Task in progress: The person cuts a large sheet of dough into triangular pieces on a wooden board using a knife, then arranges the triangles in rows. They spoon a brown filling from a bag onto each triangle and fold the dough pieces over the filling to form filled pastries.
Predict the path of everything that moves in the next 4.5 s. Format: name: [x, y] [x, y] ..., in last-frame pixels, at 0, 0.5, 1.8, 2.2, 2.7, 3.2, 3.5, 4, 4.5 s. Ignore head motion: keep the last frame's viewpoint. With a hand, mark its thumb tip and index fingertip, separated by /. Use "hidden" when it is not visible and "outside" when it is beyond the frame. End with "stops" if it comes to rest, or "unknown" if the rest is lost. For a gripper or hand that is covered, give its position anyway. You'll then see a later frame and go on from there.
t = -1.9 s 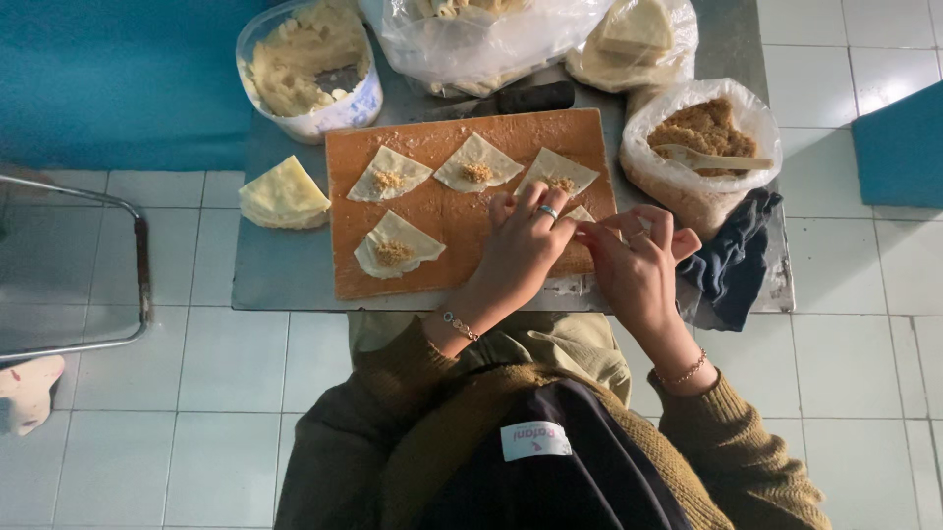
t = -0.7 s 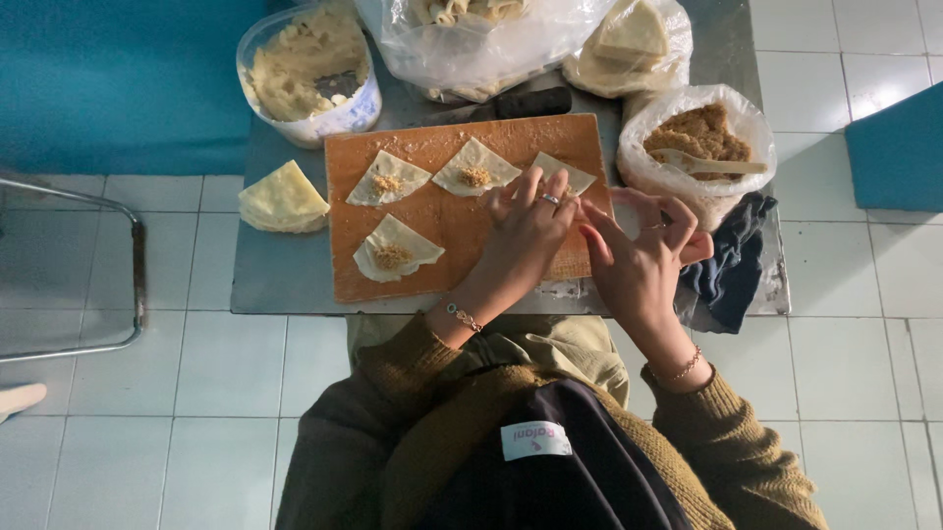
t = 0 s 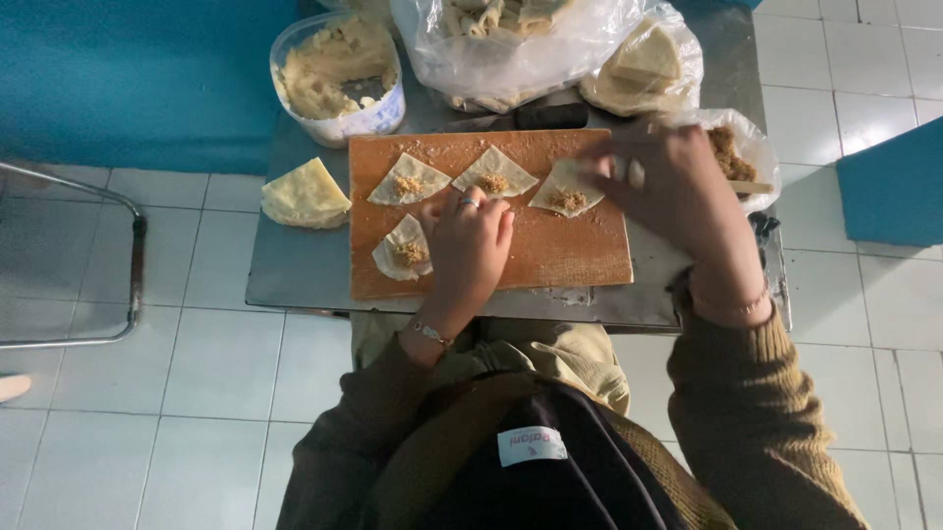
left hand: [511, 213]/[503, 207] [536, 202]/[523, 194] [555, 192]/[572, 165] [533, 207]/[549, 199] [558, 201]/[552, 199] [553, 204]/[553, 200] [554, 198]/[560, 182] [550, 178]/[542, 181] [558, 201]/[560, 198]
right hand: [585, 160]/[584, 140] [610, 171]/[610, 154] [579, 192]/[586, 142] [591, 199]/[587, 143] [583, 201]/[577, 151] [583, 201]/[578, 155] [573, 201]/[568, 162] [571, 187]/[564, 174] [581, 187]/[574, 174]

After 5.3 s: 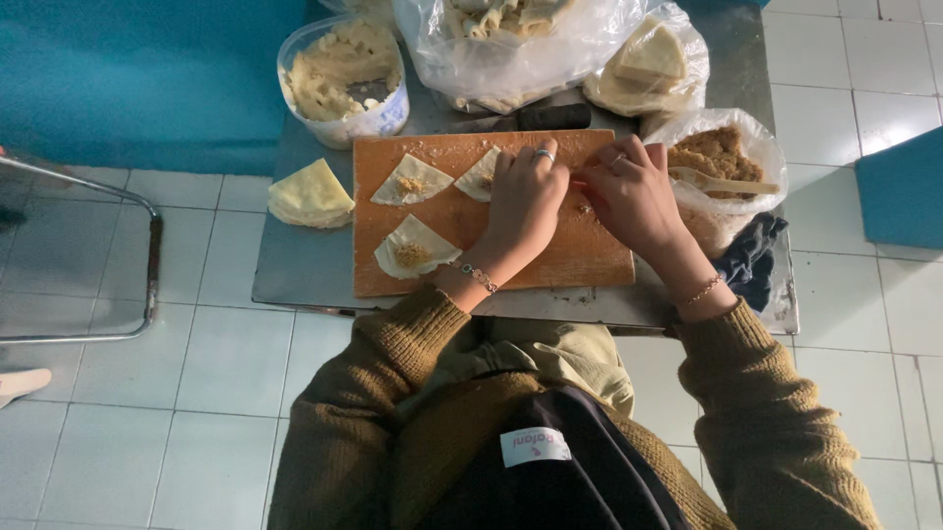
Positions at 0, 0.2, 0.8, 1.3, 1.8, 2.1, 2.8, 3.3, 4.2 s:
filled dough triangle: [573, 178] [575, 176] [566, 170] [556, 163] [559, 170] [566, 164] hidden hidden hidden
filled dough triangle: [480, 177] [480, 177] [480, 177] [480, 177] [480, 177] [480, 177] [480, 177] [501, 176] [506, 180]
left hand: [553, 189]/[556, 185] [559, 194]/[560, 191] [551, 185]/[551, 181] [518, 182]/[516, 168] [469, 180]/[464, 167] [469, 178]/[462, 169] [467, 173]/[468, 172] [481, 169]/[478, 166] [500, 173]/[511, 157]
right hand: [584, 192]/[578, 178] [583, 188]/[581, 177] [584, 187]/[572, 173] [570, 179]/[560, 149] [557, 161]/[555, 164] [575, 178]/[560, 159] outside [533, 182]/[543, 169] [537, 182]/[540, 174]

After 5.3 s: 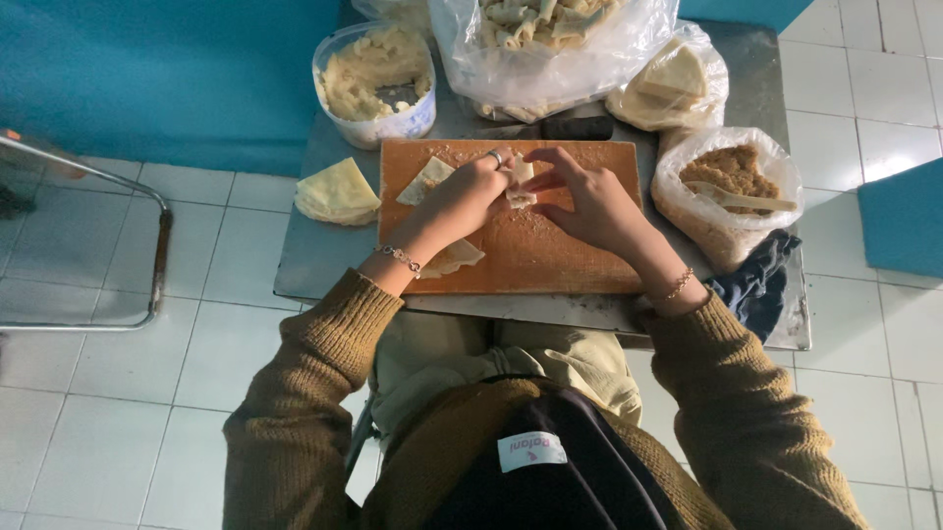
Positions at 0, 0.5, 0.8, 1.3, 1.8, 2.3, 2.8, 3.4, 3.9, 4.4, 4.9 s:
filled dough triangle: [519, 183] [517, 175] [515, 174] [521, 172] [514, 177] [521, 182] [515, 167] [510, 151] hidden hidden hidden
filled dough triangle: [448, 256] [448, 256] [448, 256] [448, 256] [448, 256] [448, 256] [448, 256] [448, 256] [448, 256] [429, 255] [430, 254]
left hand: [509, 199]/[512, 189] [517, 194]/[507, 187] [517, 179]/[510, 171] [507, 182]/[506, 177] [509, 188]/[505, 185] [505, 182]/[506, 178] [501, 177]/[505, 169] [427, 208]/[429, 185] [408, 247]/[393, 235] [416, 247]/[411, 247] [432, 241]/[433, 223]
right hand: [535, 210]/[532, 159] [532, 187]/[528, 178] [531, 180]/[525, 170] [523, 197]/[527, 178] [525, 196]/[529, 186] [524, 196]/[525, 180] [532, 178]/[523, 168] [515, 160]/[513, 149] [484, 178]/[494, 137] [478, 253]/[478, 246] [467, 246]/[454, 236]

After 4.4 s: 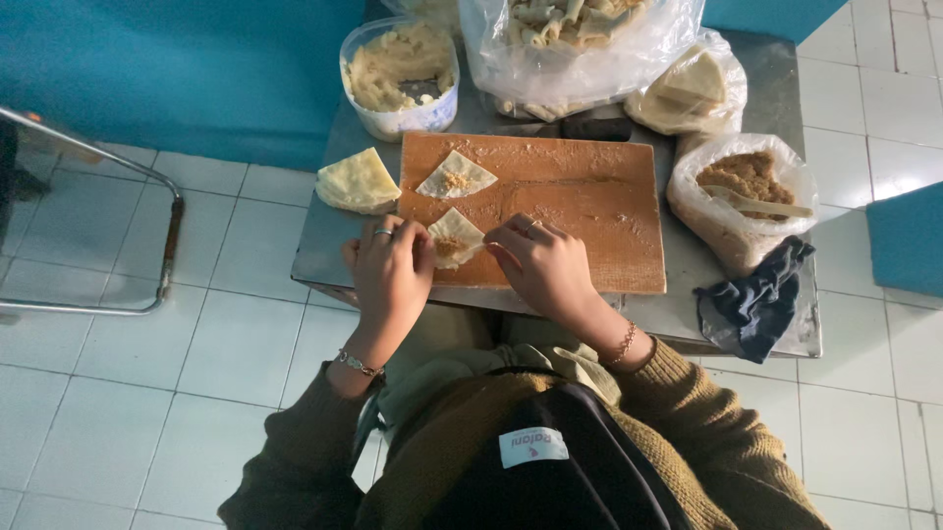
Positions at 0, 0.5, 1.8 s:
left hand: [428, 241]/[423, 241] [445, 236]/[447, 218] [444, 257]/[446, 247]
right hand: [490, 250]/[490, 243] [479, 242]/[466, 231] [464, 270]/[468, 217]

